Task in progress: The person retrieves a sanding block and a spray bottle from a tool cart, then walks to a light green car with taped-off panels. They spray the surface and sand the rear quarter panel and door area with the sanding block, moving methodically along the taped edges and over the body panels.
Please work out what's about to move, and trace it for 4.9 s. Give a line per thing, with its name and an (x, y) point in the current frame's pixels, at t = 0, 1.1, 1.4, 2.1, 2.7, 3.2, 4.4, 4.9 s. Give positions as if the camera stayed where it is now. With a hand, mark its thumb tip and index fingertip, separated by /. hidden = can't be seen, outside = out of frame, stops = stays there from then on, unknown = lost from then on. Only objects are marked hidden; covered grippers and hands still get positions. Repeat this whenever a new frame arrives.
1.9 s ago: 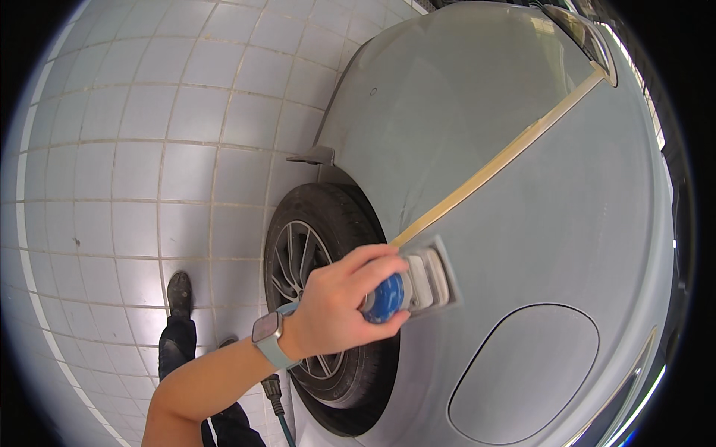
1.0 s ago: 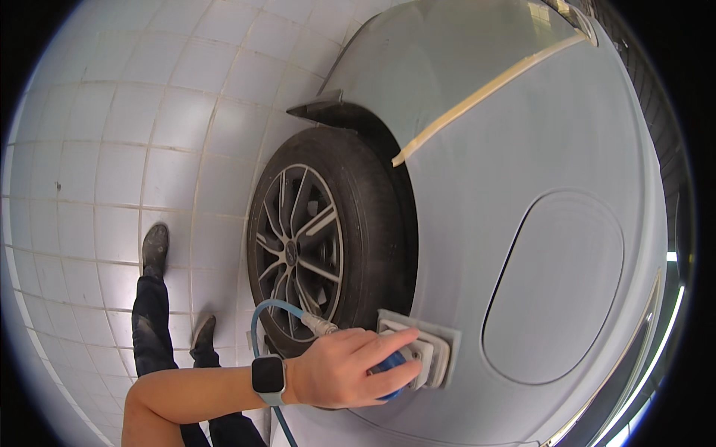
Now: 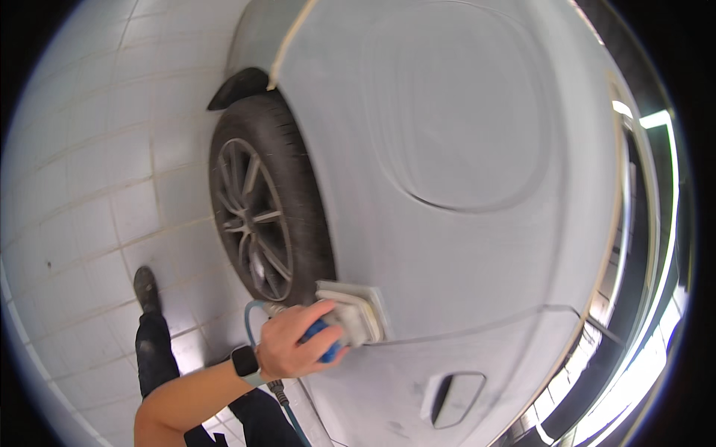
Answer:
blue and grey pneumatic sander: (345, 322) (532, 292) (492, 382) (526, 339) (549, 301) (519, 366) outside outside
blue air hose with coupling: (281, 397) outside outside outside outside outside outside outside
left hand: (339, 344)/(336, 329) (519, 306)/(544, 276) (473, 397)/(497, 384) (506, 360)/(533, 335) (533, 317)/(562, 287) (504, 376)/(533, 357) outside outside

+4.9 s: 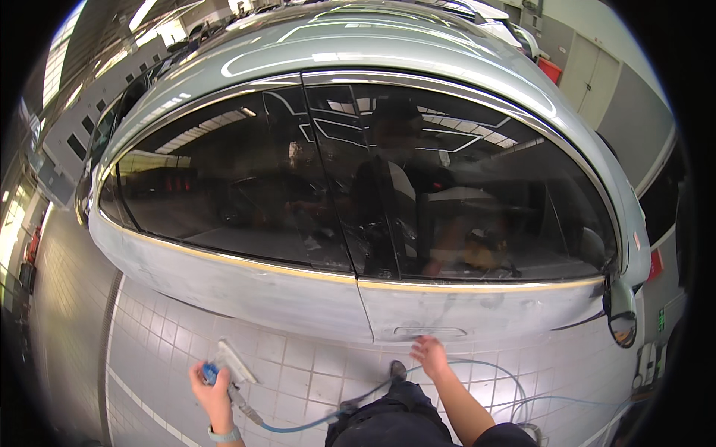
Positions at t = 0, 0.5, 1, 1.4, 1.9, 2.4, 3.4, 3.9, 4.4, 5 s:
blue and grey pneumatic sander: (225, 369) (207, 406) (232, 385) (193, 359) (217, 332) (250, 291) (337, 298) (309, 296) (363, 309) (363, 310)
blue air hose with coupling: (331, 417) (303, 434) outside (335, 422) (355, 401) (316, 386) (396, 384) (391, 379) (406, 379) (409, 379)
left hand: (228, 372)/(208, 364) (206, 408)/(190, 401) (234, 386)/(217, 381) (174, 359)/(179, 357) (220, 332)/(203, 331) (258, 298)/(239, 288) (347, 307)/(326, 296) (322, 303)/(300, 295) (375, 314)/(355, 305) (375, 313)/(354, 308)
right hand: (422, 346)/(419, 339) (426, 343)/(428, 343) (418, 332)/(419, 330) (377, 414)/(373, 404) (438, 393)/(445, 396) (402, 394)/(417, 403) (469, 368)/(483, 371) (467, 368)/(482, 369) (475, 363)/(487, 365) (478, 363)/(490, 365)

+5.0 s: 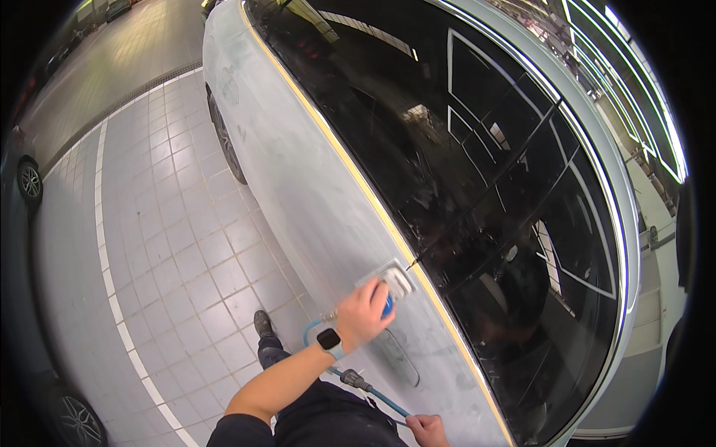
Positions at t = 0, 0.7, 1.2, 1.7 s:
blue and grey pneumatic sander: (386, 291) (377, 314) (326, 238) (357, 285)
blue air hose with coupling: (352, 379) (353, 379) (334, 354) (343, 346)
left hand: (390, 302)/(383, 282) (378, 328)/(373, 312) (330, 256)/(317, 238) (360, 300)/(353, 282)
right hand: (406, 418)/(409, 427) (408, 418)/(410, 426) (402, 411)/(406, 428) (396, 393)/(396, 397)

